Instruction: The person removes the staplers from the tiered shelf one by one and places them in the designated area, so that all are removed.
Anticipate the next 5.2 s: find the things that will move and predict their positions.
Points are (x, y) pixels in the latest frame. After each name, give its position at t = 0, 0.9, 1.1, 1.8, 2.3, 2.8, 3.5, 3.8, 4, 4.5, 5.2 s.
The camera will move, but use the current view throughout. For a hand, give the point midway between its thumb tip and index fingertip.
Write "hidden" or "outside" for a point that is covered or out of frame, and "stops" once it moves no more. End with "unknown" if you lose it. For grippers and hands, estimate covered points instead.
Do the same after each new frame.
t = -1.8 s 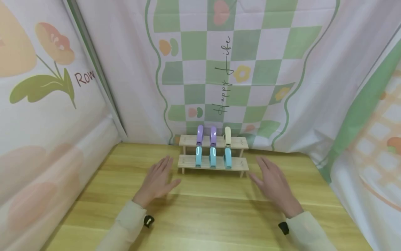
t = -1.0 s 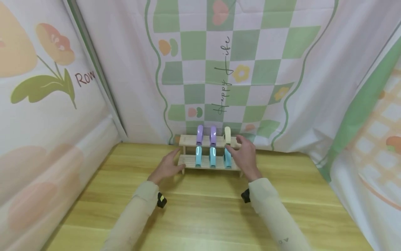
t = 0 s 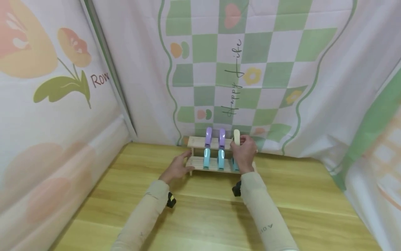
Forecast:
cream stapler: (237, 137) (259, 141) (268, 146) (272, 162) (269, 167) stops
purple stapler: (222, 137) (222, 137) (222, 137) (222, 137) (222, 137) (222, 137) (222, 137) (222, 136) (222, 136) (222, 136) (243, 140)
right hand: (244, 140) (268, 144) (276, 148) (279, 163) (277, 168) (278, 164) (243, 139) (231, 137) (230, 136) (230, 138) (250, 141)

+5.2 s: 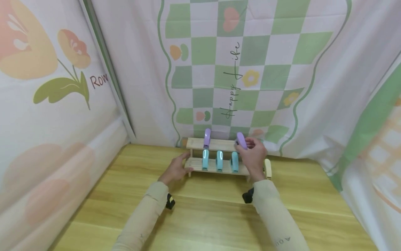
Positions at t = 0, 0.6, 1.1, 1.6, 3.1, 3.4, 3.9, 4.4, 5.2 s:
purple stapler: (242, 141) (281, 150) (287, 164) (287, 168) (287, 172) stops
purple stapler: (207, 137) (207, 137) (207, 137) (207, 137) (207, 137) (208, 137) (208, 136) (220, 138) (283, 147)
right hand: (249, 142) (289, 153) (295, 166) (296, 171) (226, 137) (215, 138) (215, 139) (228, 139) (292, 150)

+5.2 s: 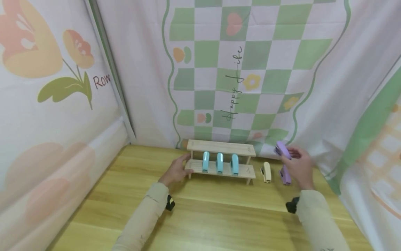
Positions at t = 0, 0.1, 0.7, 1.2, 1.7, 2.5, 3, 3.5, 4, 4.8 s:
purple stapler: (283, 150) (294, 154) (307, 170) (303, 176) stops
light blue stapler: (235, 165) (235, 165) (235, 165) (235, 165) (235, 165) (235, 165) (235, 164) (236, 165) (257, 176) (273, 192)
right hand: (292, 152) (302, 157) (316, 173) (313, 177) (313, 177) (263, 163) (243, 164) (244, 165) (266, 178) (284, 193)

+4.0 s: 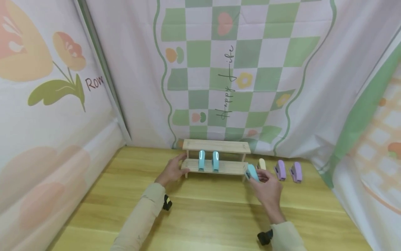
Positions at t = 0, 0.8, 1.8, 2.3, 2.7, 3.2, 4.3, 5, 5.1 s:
light blue stapler: (253, 173) (269, 188) stops
light blue stapler: (216, 161) (216, 161) (216, 161) (216, 160) (216, 160) (224, 162) (286, 178) (290, 189) (290, 189)
right hand: (261, 174) (279, 188) (253, 169) (225, 162) (223, 162) (233, 164) (296, 181) (301, 189) (301, 188)

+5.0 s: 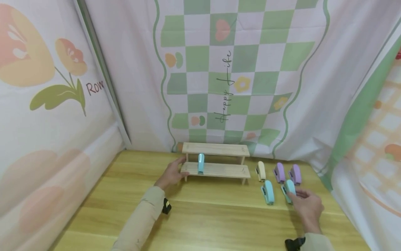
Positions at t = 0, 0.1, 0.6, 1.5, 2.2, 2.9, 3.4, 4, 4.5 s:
light blue stapler: (201, 163) (201, 163) (201, 163) (201, 163) (201, 163) (217, 172) (255, 178) (308, 184) (307, 190)
right hand: (301, 191) (300, 190) (297, 182) (220, 164) (209, 164) (227, 173) (265, 180) (319, 184) (320, 188)

